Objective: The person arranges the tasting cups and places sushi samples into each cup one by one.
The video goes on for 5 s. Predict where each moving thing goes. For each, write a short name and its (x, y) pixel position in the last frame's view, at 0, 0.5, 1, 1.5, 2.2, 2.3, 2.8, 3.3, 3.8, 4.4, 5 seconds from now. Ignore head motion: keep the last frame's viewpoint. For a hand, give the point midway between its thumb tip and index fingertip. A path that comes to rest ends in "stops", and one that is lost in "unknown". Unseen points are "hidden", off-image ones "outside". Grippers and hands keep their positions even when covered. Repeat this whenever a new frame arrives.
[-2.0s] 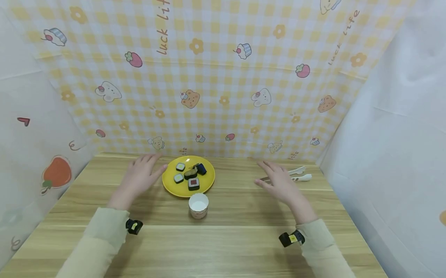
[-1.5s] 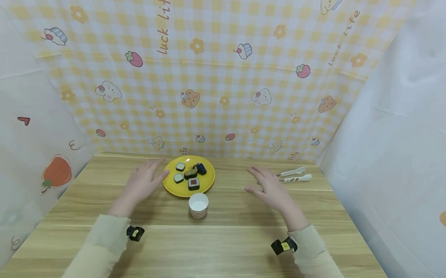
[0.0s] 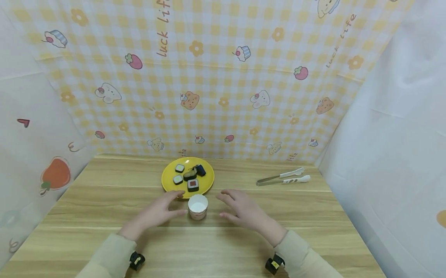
white patterned paper tasting cup: (198, 205) (198, 205) (198, 205) (199, 205) (201, 205) (202, 205) (205, 201) (206, 198) stops
stack of nested paper tasting cups: (198, 211) (198, 211) (198, 211) (199, 211) (201, 211) (201, 211) (204, 207) (205, 205) stops
left hand: (182, 201) (189, 210) (194, 211) (197, 211) (199, 211) (200, 211) (203, 207) (204, 204) stops
right hand: (215, 206) (208, 207) (203, 211) (203, 213) (206, 212) (207, 211) (210, 208) stops

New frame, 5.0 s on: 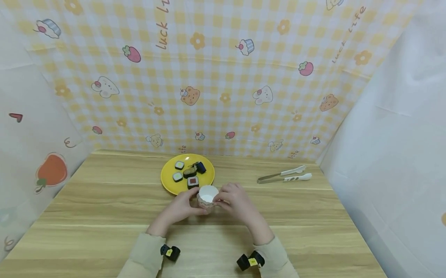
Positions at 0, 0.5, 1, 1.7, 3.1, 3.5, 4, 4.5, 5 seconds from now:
white patterned paper tasting cup: (208, 195) (209, 195) (209, 195) (213, 191) (224, 182) stops
right hand: (210, 205) (212, 203) (213, 204) (217, 199) (227, 187) stops

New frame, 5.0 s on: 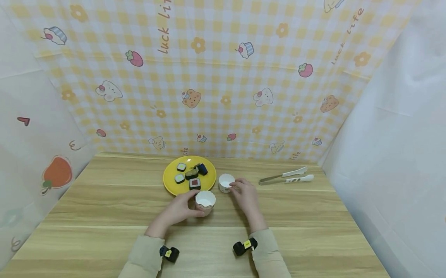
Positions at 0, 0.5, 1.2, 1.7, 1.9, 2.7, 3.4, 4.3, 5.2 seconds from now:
right hand: (227, 188) (228, 187) (228, 185) (225, 187) (223, 190) (213, 204) (210, 209) (211, 212) unknown

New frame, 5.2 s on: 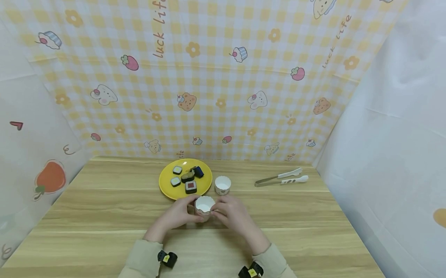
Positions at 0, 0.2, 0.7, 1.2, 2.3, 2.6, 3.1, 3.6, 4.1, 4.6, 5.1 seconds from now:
scalloped paper tasting cup with yellowish print: (205, 205) (205, 205) (205, 204) (206, 204) (214, 195) (222, 190) (233, 185) (239, 184) stops

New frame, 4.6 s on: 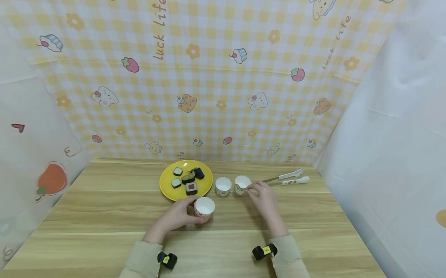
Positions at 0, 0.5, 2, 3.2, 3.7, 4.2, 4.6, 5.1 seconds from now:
right hand: (243, 192) (243, 191) (243, 192) (244, 192) (238, 194) (229, 200) (223, 205) (217, 210)

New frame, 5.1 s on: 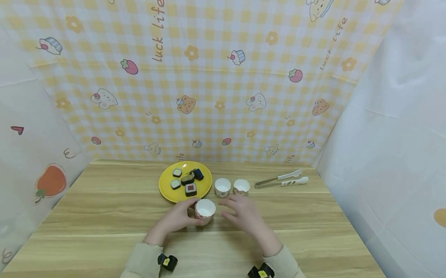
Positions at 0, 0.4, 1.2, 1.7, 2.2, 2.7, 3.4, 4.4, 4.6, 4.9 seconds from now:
scalloped paper tasting cup with pink print: (205, 209) (205, 209) (205, 210) (206, 210) (206, 210) (206, 211) (207, 210) (212, 204) (214, 204) (218, 201)
right hand: (216, 210) (212, 213) (209, 218) (208, 220) (208, 220) (209, 221) (210, 219) (216, 213) (217, 211) (221, 208)

